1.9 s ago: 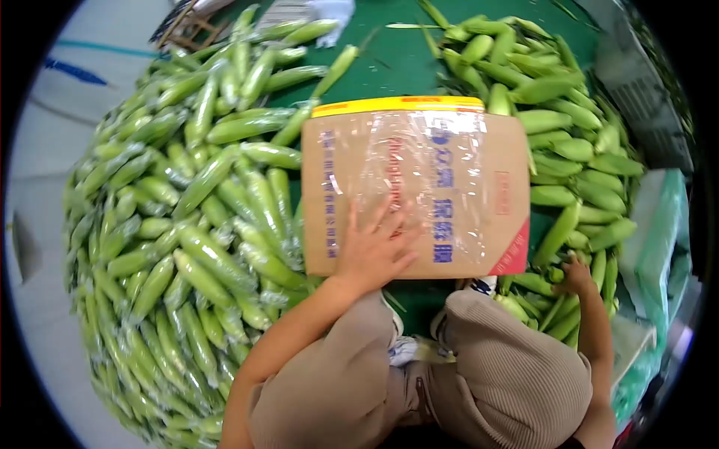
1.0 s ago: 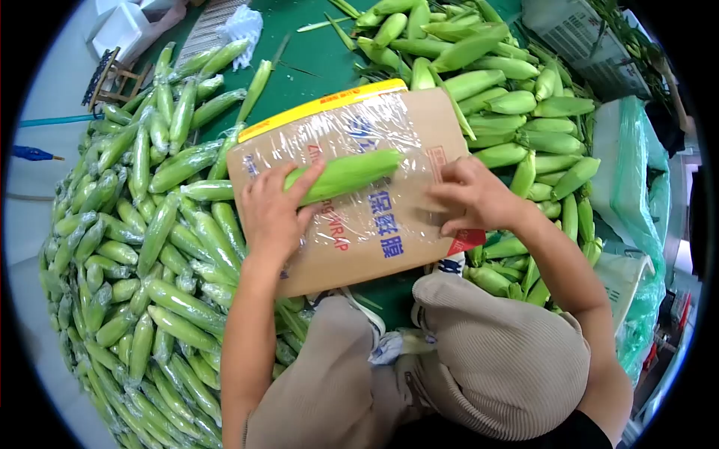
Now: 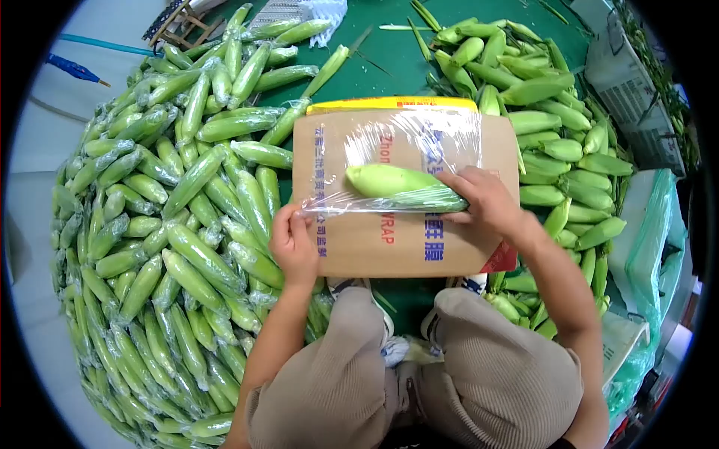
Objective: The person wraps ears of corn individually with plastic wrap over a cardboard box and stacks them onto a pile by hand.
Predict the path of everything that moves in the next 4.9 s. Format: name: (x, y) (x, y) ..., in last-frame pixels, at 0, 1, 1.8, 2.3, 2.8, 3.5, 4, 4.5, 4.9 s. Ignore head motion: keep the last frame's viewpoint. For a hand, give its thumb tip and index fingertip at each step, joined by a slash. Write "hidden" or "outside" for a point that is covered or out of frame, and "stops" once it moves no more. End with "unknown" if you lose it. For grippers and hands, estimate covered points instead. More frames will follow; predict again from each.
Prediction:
green ear of corn: (407, 187) (413, 221) (319, 232) (37, 249) hidden hidden hidden hidden hidden
green ear of corn: hidden hidden hidden hidden (547, 253) (408, 166) (403, 173) (388, 169) (394, 173)
clear plastic wrap: (393, 152) (384, 161) (391, 151) (391, 151) (391, 151) (391, 151) (398, 134) (388, 137) (400, 126)
left hand: (304, 214)/(301, 203) (396, 235)/(409, 202) (338, 245)/(320, 202) (57, 237)/(59, 233) (407, 247)/(413, 212) (387, 190)/(393, 147) (389, 200)/(398, 153) (310, 191)/(305, 177) (382, 148)/(364, 115)
right hand: (448, 219)/(439, 175) (394, 186)/(377, 145) (359, 302)/(357, 238) (493, 240)/(496, 215) (542, 263)/(558, 249) (448, 195)/(444, 144) (455, 188)/(456, 167) (423, 197)/(411, 155) (409, 188)/(418, 136)

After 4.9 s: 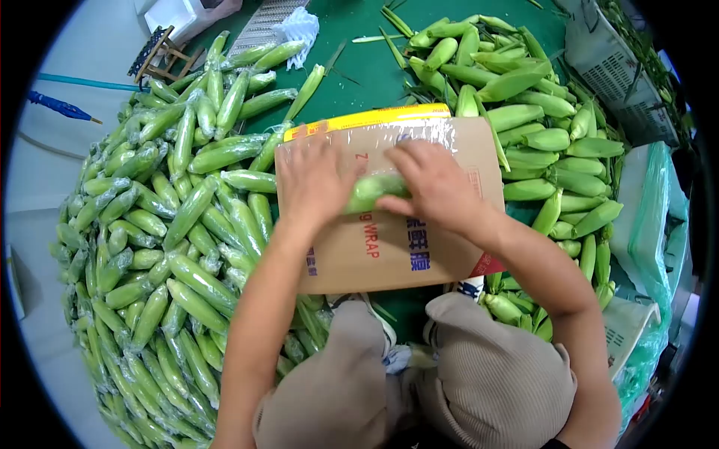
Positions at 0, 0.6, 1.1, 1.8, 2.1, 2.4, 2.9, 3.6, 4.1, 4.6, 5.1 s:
green ear of corn: (368, 191) (408, 219) (384, 330) (58, 290) hidden hidden hidden hidden hidden hidden hidden
green ear of corn: (547, 213) (547, 213) (547, 213) (547, 213) (547, 213) (547, 213) (444, 130) (368, 174) (343, 175) (353, 172) (353, 234)
clear plastic wrap: (376, 140) (368, 169) (372, 169) (372, 169) (372, 169) (372, 169) (372, 169) (385, 147) (361, 145) (370, 143) (365, 171)
left hand: (355, 168)/(335, 137) (381, 237)/(391, 206) (365, 352)/(389, 307) (58, 278)/(63, 276) (297, 262)/(288, 235) (386, 264)/(385, 227) (357, 226)/(332, 197) (343, 200)/(354, 156) (338, 228)/(311, 193) (322, 201)/(318, 190) (292, 248)/(296, 245)
right hand: (384, 204)/(387, 152) (371, 187)/(354, 151) (427, 358)/(415, 316) (408, 302)/(397, 263) (533, 234)/(552, 221) (527, 245)/(545, 241) (460, 190)/(474, 140) (460, 185)/(456, 176) (378, 200)/(379, 159) (392, 202)/(402, 163) (403, 249)/(397, 220)

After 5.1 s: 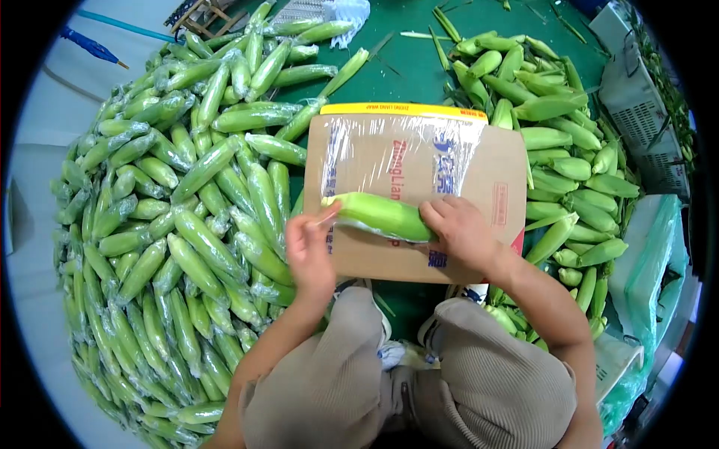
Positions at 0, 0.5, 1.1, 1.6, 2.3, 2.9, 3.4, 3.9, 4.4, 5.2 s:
green ear of corn: (384, 217) (383, 217) (396, 219) (405, 173) (417, 216) (410, 332) (279, 210) (55, 216) hidden hidden
clear plastic wrap: (399, 159) (398, 159) (404, 162) (410, 138) (401, 154) stops
left hand: (318, 220)/(321, 218) (317, 177)/(317, 188) (374, 223)/(356, 196) (398, 159)/(385, 122) (399, 215)/(416, 188) (376, 352)/(404, 330) (333, 248)/(314, 216) (111, 194)/(115, 186) (397, 236)/(401, 209) (394, 188)/(405, 141)
right hand: (425, 243)/(426, 212) (434, 241)/(428, 212) (429, 253)/(430, 213) (413, 218)/(428, 160) (419, 221)/(424, 191) (411, 306)/(394, 252) (334, 310)/(322, 237) (528, 250)/(529, 238) (531, 291)/(539, 270) (437, 184)/(431, 140)

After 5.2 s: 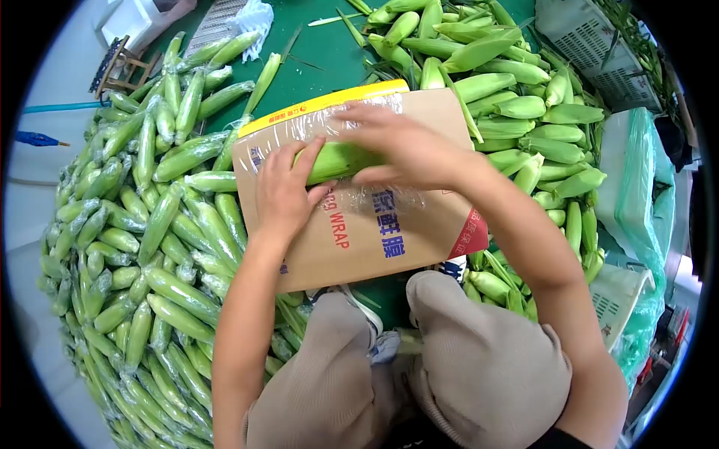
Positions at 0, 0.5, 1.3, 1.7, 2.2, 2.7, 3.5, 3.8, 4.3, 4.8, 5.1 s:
green ear of corn: (337, 162) (343, 166) (348, 172) (340, 170) (338, 205) (305, 125) (386, 275) (372, 326) (193, 254) hidden hidden
clear plastic wrap: (331, 132) (348, 132) (331, 138) (338, 131) (322, 156) (319, 114) (335, 181) (332, 157) stops
left hand: (326, 190)/(318, 140) (318, 194)/(312, 150) (224, 227)/(215, 223) (290, 207)/(275, 178) (253, 251)/(254, 240) (285, 83)/(260, 63) (356, 299)/(361, 271) (361, 349)/(380, 314) (226, 268)/(218, 241) (125, 261)/(121, 258) (360, 247)/(349, 210)
right hand: (360, 176)/(338, 133) (454, 180)/(453, 173) (398, 187)/(388, 148) (382, 190)/(384, 150) (388, 224)/(381, 186) (341, 156)/(330, 101) (336, 199)/(308, 157) (401, 345)/(366, 295) (283, 321)/(244, 252) (521, 193)/(526, 181) (506, 230)/(522, 216)

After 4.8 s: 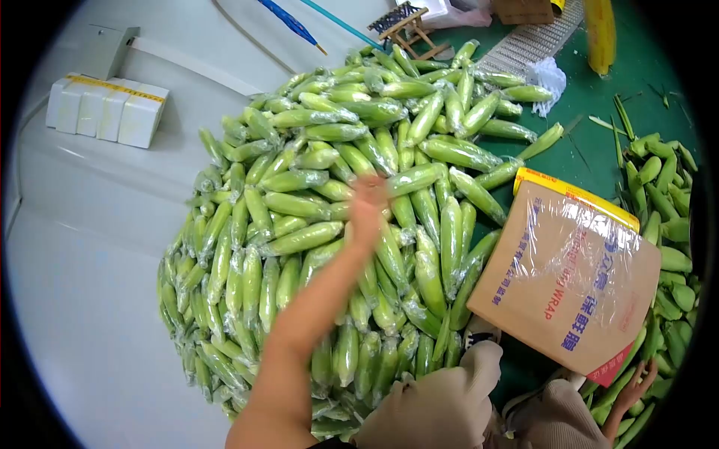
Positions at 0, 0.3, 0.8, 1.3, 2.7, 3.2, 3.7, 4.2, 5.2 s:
green ear of corn: hidden hidden (635, 272) (593, 260) (583, 230) (590, 293) (516, 395) (509, 359) hidden
clear plastic wrap: (573, 245) (573, 245) (573, 245) (586, 230) (591, 219) (575, 238) (578, 248) stops
left hand: (384, 188)/(379, 181) (559, 326)/(575, 296) (562, 277)/(575, 252) (565, 267)/(589, 236) (581, 187)/(574, 162) (566, 302)/(584, 280) (486, 396)/(519, 389) (493, 355)/(514, 329) (532, 321)/(544, 302)
right hand: (642, 366)/(650, 358) (608, 391)/(623, 390) (631, 317)/(655, 276) (613, 315)/(614, 303) (588, 272)/(608, 229) (581, 256)/(578, 223) (559, 304)/(561, 269) (525, 392)/(529, 367) (610, 403)/(625, 392)

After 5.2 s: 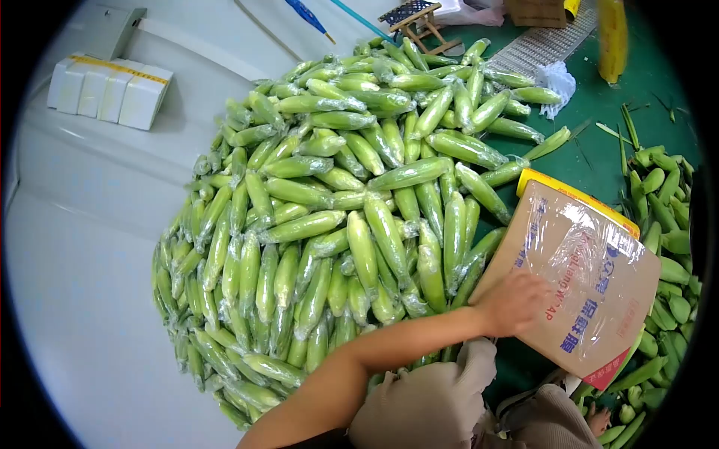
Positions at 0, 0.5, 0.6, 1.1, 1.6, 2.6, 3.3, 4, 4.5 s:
green ear of corn: hidden (640, 376) (639, 380) (583, 275) (584, 272) (586, 263) (552, 311) (571, 274) (511, 392)
clear plastic wrap: (575, 245) (575, 245) (575, 245) (575, 245) (603, 246) (592, 236) (586, 259) (581, 234) (599, 251)
left hand: (534, 320)/(547, 303) (548, 323)/(563, 303) (545, 327)/(560, 305) (567, 284)/(589, 254) (563, 287)/(589, 251) (571, 278)/(593, 255) (553, 315)/(560, 292) (567, 271)/(580, 255) (485, 397)/(506, 390)
right hand: (602, 408)/(617, 399) (599, 421)/(618, 409) (622, 402)/(641, 392) (618, 313)/(631, 293) (640, 326)/(647, 317) (605, 289)/(621, 265) (566, 345)/(581, 311) (592, 259)/(592, 240) (561, 312)/(569, 270)

